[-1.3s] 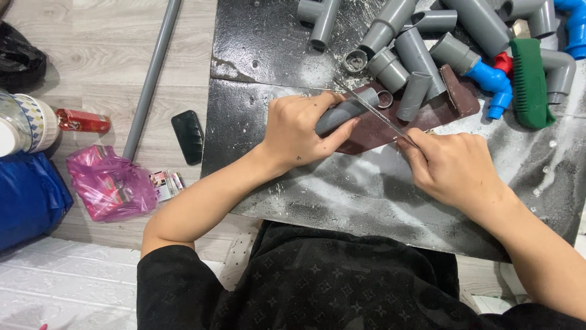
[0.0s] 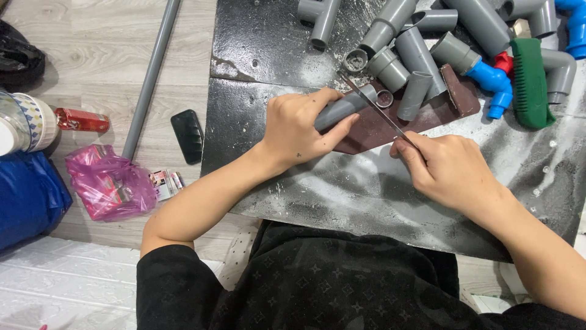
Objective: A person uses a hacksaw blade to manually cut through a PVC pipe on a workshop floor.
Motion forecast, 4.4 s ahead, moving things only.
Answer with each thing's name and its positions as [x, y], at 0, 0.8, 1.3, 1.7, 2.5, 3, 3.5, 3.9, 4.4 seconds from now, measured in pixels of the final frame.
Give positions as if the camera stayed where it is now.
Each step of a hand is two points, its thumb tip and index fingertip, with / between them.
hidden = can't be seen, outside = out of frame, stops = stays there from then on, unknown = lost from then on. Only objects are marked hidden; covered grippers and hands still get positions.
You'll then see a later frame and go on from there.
right hand: [404, 146]/[399, 154] [405, 146]/[402, 152] [404, 145]/[402, 150] [404, 146]/[402, 151] [397, 152]/[403, 149] [396, 152]/[404, 149] [396, 153]/[403, 147] [399, 148]/[402, 142] [407, 141]/[397, 135]

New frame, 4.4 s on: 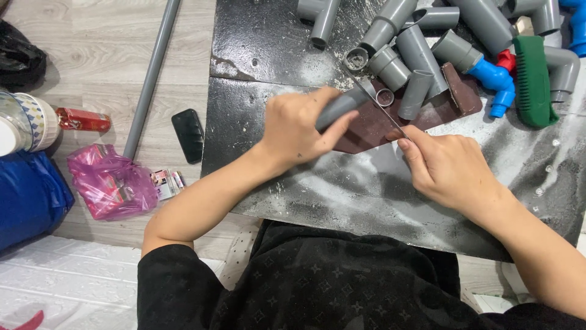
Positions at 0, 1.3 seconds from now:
right hand: [406, 140]/[396, 134] [411, 137]/[418, 152]

